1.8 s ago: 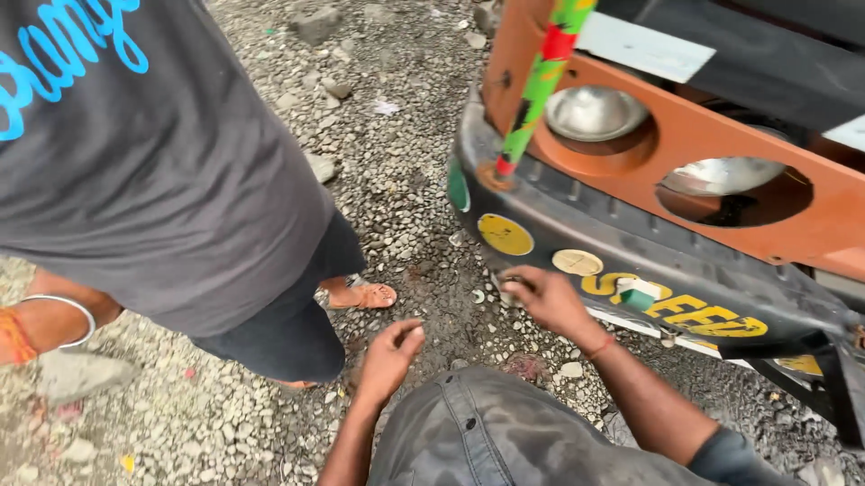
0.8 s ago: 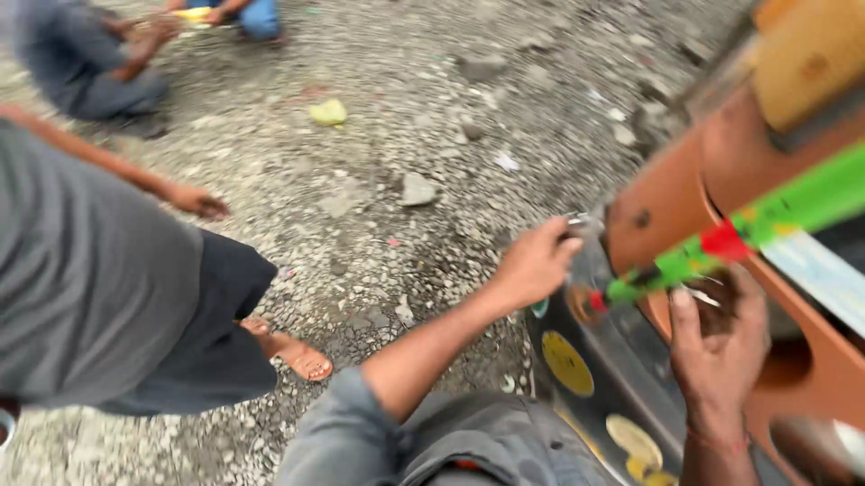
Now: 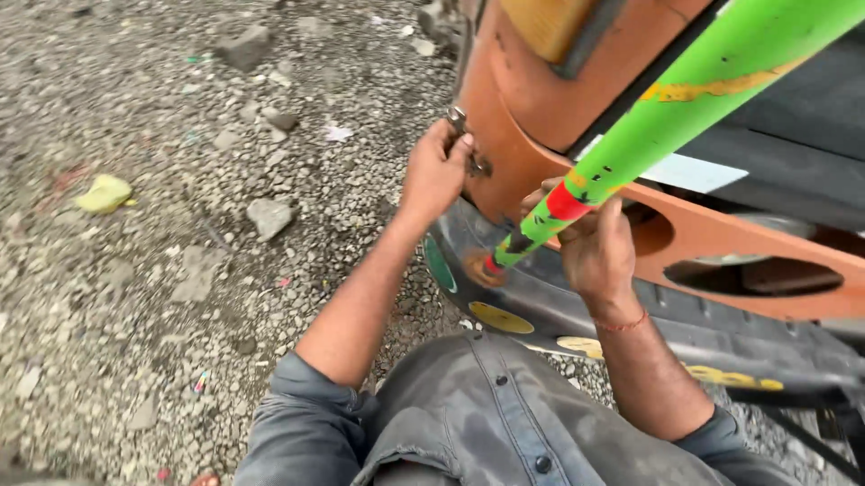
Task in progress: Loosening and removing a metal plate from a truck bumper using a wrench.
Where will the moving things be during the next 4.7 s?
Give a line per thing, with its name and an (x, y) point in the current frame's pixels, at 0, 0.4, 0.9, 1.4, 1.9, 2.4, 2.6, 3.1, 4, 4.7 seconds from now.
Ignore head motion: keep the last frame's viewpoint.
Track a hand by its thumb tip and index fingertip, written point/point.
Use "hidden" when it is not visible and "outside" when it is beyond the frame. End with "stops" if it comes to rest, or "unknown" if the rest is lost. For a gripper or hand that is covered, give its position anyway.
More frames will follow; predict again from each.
silver metal wrench: (466, 139) (479, 139) (490, 144) (490, 142) (491, 146) (480, 141) (477, 136) (459, 122) (460, 155) (473, 179)
left hand: (471, 139)/(473, 138) (483, 137)/(482, 131) (494, 147)/(481, 148) (494, 150)/(480, 147) (492, 158)/(481, 151) (494, 140)/(476, 144) (494, 135)/(473, 145) (480, 126)/(468, 134) (440, 137)/(436, 140) (482, 188)/(469, 179)
right hand: (614, 193)/(552, 185) (529, 240)/(543, 203) (531, 239)/(548, 201) (530, 233)/(546, 197) (529, 232)/(547, 193) (531, 242)/(528, 202) (529, 238)/(524, 202) (516, 235)/(519, 200) (491, 195)/(474, 198) (486, 222)/(476, 217)

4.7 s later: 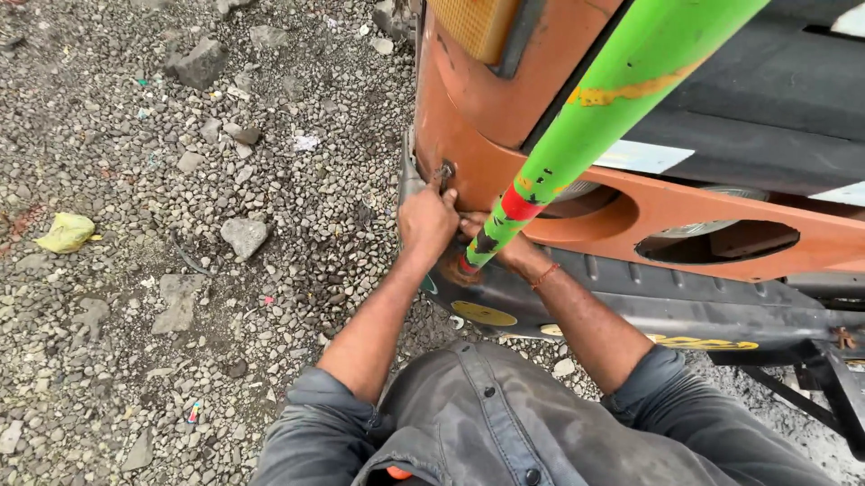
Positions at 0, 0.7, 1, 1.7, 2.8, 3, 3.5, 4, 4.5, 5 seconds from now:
silver metal wrench: (443, 184) (465, 190) (471, 187) (434, 133) (445, 163) (448, 174) (467, 177) (473, 166) (492, 170) (445, 163)
left hand: (453, 192)/(440, 183) (470, 198)/(467, 203) (451, 204)/(455, 174) (445, 133)/(438, 133) (443, 157)/(432, 148) (443, 176)/(441, 173) (476, 189)/(466, 195) (483, 188)/(492, 190) (473, 186)/(486, 164) (431, 146)/(431, 148)
right hand: (461, 225)/(451, 221) (475, 218)/(479, 211) (477, 213)/(486, 200) (500, 161)/(467, 148) (472, 197)/(464, 180) (467, 199)/(459, 184) (481, 206)/(479, 212) (492, 198)/(499, 197) (499, 185)/(499, 185) (495, 204)/(481, 206)

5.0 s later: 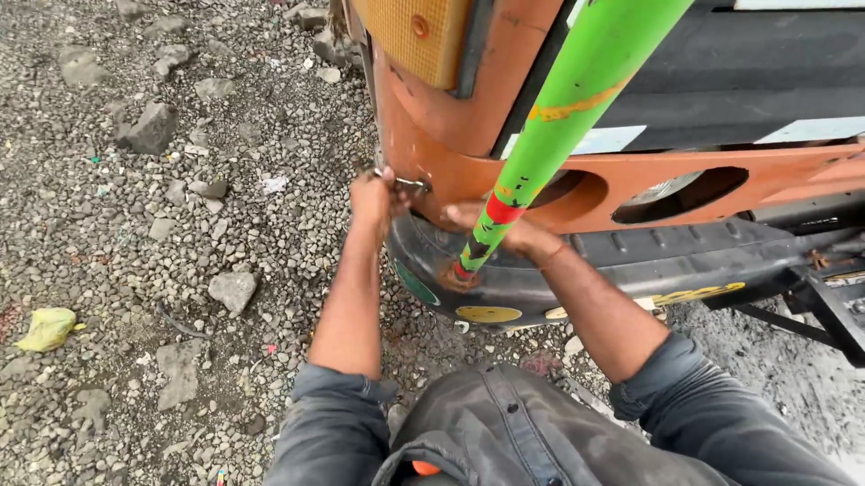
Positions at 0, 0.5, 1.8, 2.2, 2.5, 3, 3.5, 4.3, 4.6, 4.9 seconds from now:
silver metal wrench: (403, 181) (406, 192) (420, 191) (433, 187) (432, 177) (385, 178) (413, 194) (433, 191) (441, 191) (422, 167)
left hand: (386, 169)/(386, 169) (392, 189)/(407, 200) (440, 210)/(445, 208) (425, 206)/(411, 178) (421, 193)/(422, 170) (366, 165)/(343, 152) (415, 206)/(419, 217) (435, 189)/(412, 170) (432, 201)/(430, 176) (423, 188)/(429, 166)
right hand: (454, 210)/(444, 214) (440, 218)/(435, 217) (443, 216)/(454, 211) (439, 201)/(450, 195) (440, 190)/(442, 182) (443, 207)/(426, 196) (431, 218)/(421, 213) (456, 210)/(445, 190) (456, 197)/(447, 184) (456, 207)/(447, 184)

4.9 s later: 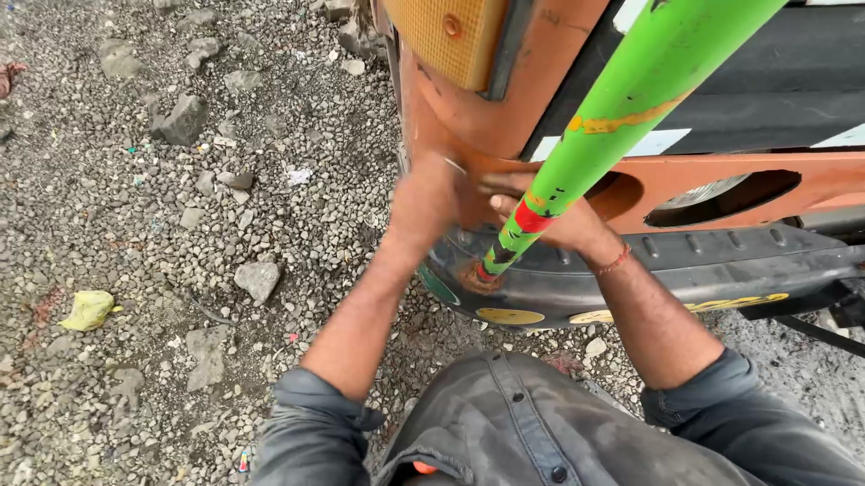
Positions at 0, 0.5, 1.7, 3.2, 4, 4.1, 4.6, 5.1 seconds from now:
silver metal wrench: (456, 166) (439, 194) (410, 181) (479, 200) (440, 195) (444, 202) (466, 196) (425, 199)
left hand: (455, 187)/(463, 165) (422, 194)/(423, 206) (382, 161)/(382, 167) (484, 210)/(459, 176) (436, 212)/(437, 218) (456, 222)/(452, 220) (470, 200)/(454, 184) (414, 202)/(413, 210)
right hand: (491, 209)/(481, 185) (476, 217)/(467, 208) (463, 218)/(450, 210) (518, 197)/(479, 190) (466, 211)/(451, 209) (472, 219)/(456, 213) (498, 207)/(473, 189) (465, 219)/(449, 211)

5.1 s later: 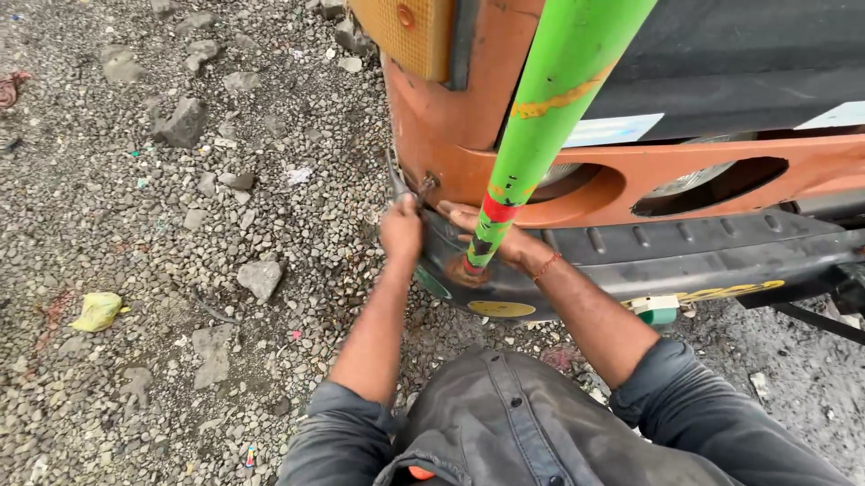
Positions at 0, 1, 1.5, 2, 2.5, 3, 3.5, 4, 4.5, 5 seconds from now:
silver metal wrench: (420, 193) (400, 169) (436, 195) (449, 190) (407, 187) (441, 207) (461, 197) (431, 170) (415, 196) (442, 204)
left hand: (408, 195)/(409, 204) (369, 144)/(368, 140) (445, 224)/(445, 219) (458, 210)/(447, 186) (388, 183)/(388, 189) (456, 235)/(444, 222) (472, 218)/(455, 184) (441, 181)/(433, 163) (404, 204)/(410, 210) (459, 236)/(457, 222)
right hand: (457, 211)/(443, 204) (463, 191)/(440, 194) (450, 199)/(439, 210) (470, 207)/(465, 210) (462, 196)/(444, 203) (450, 215)/(438, 226) (481, 182)/(466, 196) (463, 165)/(441, 178) (442, 206)/(441, 205) (464, 213)/(445, 213)

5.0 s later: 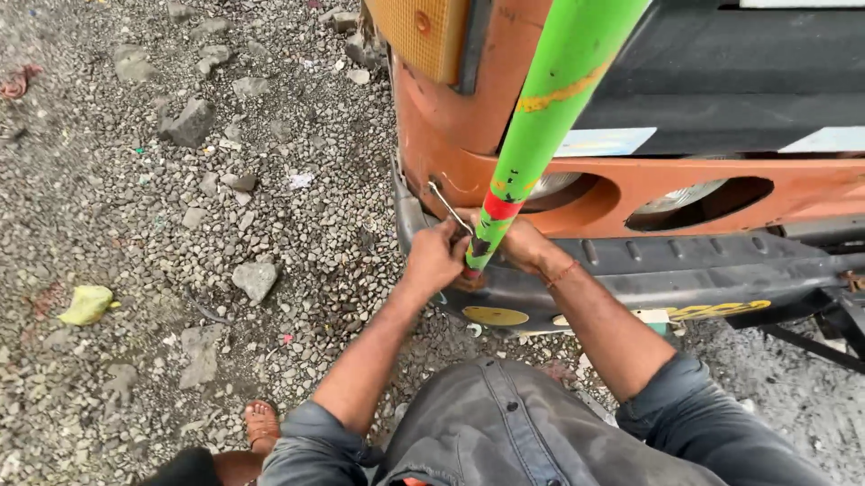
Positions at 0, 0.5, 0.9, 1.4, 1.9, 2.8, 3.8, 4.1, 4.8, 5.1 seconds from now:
silver metal wrench: (451, 209) (436, 179) (423, 181) (410, 183) (433, 214) (470, 203) (444, 211) (454, 209) (421, 175) (418, 194)
left hand: (468, 241)/(465, 227) (398, 162)/(406, 140) (440, 208)/(431, 191) (405, 170)/(389, 155) (434, 236)/(430, 244) (474, 204)/(466, 182) (456, 241)/(450, 234) (477, 237)/(472, 235) (402, 148)/(402, 134) (394, 194)/(403, 201)
right hand: (474, 218)/(454, 218) (472, 179)/(442, 171) (466, 188)/(432, 178) (470, 239)/(457, 232) (450, 226)/(439, 214) (481, 191)/(457, 191) (451, 207)/(434, 213) (488, 202)/(469, 210) (493, 209)/(461, 201) (463, 205)/(444, 207)

